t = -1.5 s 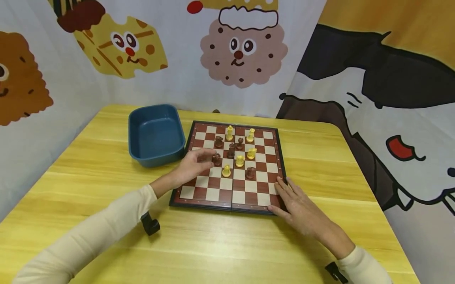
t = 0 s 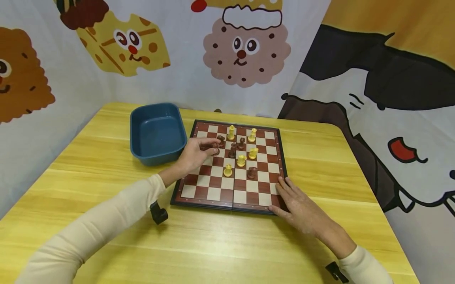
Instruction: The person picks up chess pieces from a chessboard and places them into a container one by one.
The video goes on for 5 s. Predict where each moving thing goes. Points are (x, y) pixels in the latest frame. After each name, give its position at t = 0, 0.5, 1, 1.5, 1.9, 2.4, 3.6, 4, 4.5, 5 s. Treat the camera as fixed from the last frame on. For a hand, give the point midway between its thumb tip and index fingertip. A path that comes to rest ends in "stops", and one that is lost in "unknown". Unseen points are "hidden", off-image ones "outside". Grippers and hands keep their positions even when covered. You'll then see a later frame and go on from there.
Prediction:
dark brown chess pawn: (215, 148) (205, 139) (188, 132) (170, 130) (169, 133) hidden (145, 142) stops
left hand: (220, 146) (208, 136) (190, 128) (173, 126) (172, 127) (184, 123) (221, 134) stops

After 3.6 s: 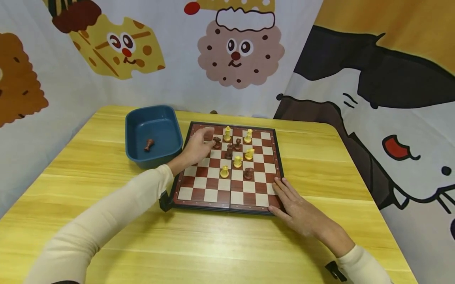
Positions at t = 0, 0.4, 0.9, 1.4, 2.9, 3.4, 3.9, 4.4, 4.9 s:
dark brown chess knight: (217, 143) (217, 143) (217, 142) (216, 141) (191, 132) (176, 132) (170, 137) (165, 141) (159, 146)
left hand: (216, 135) (218, 139) (220, 139) (219, 137) (194, 127) (177, 127) (171, 120) (181, 115) (192, 116)

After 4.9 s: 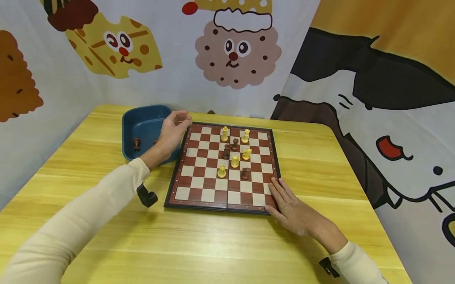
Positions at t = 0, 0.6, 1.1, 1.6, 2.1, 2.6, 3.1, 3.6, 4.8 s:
tall cream chess piece: (225, 134) (225, 134) (225, 134) (225, 134) (225, 134) (225, 133) (225, 126) (213, 119) (161, 123)
left hand: (190, 116) (209, 122) (215, 122) (226, 130) (228, 130) (228, 129) (228, 122) (216, 115) (157, 111)

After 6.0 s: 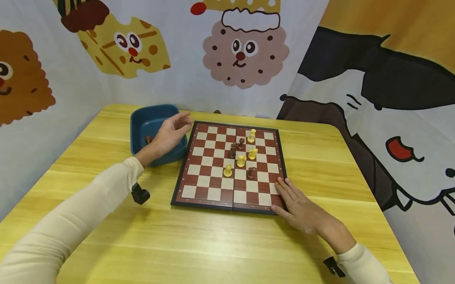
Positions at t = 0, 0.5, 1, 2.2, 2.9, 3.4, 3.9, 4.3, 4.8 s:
cream chess pawn: (227, 171) (227, 171) (227, 171) (228, 170) (227, 160) (220, 157) (209, 149) (198, 145) (184, 144)
left hand: (191, 118) (208, 124) (225, 144) (234, 171) (231, 158) (225, 155) (213, 148) (201, 143) (188, 140)

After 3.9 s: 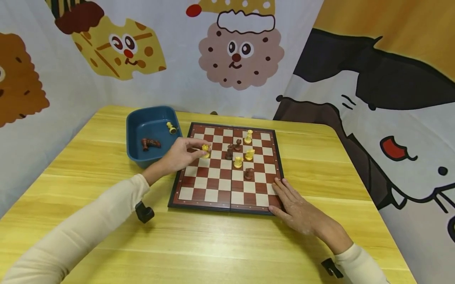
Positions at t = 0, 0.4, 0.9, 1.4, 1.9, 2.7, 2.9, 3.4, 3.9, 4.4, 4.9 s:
cream chess pawn: (206, 151) (194, 147) (181, 146) (165, 140) (161, 143) (154, 146) stops
left hand: (209, 149) (198, 145) (184, 142) (169, 137) (168, 134) (210, 136) (219, 140) (232, 147) stops

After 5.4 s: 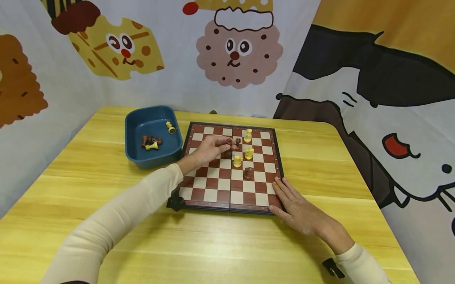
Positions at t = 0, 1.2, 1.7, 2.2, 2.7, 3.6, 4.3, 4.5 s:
tall dark brown chess piece: (229, 146) (217, 143) (200, 136) (186, 130) (171, 128) (157, 131) (168, 139) (168, 139)
left hand: (234, 144) (221, 141) (204, 132) (190, 126) (175, 124) (159, 126) (158, 119) (163, 120)

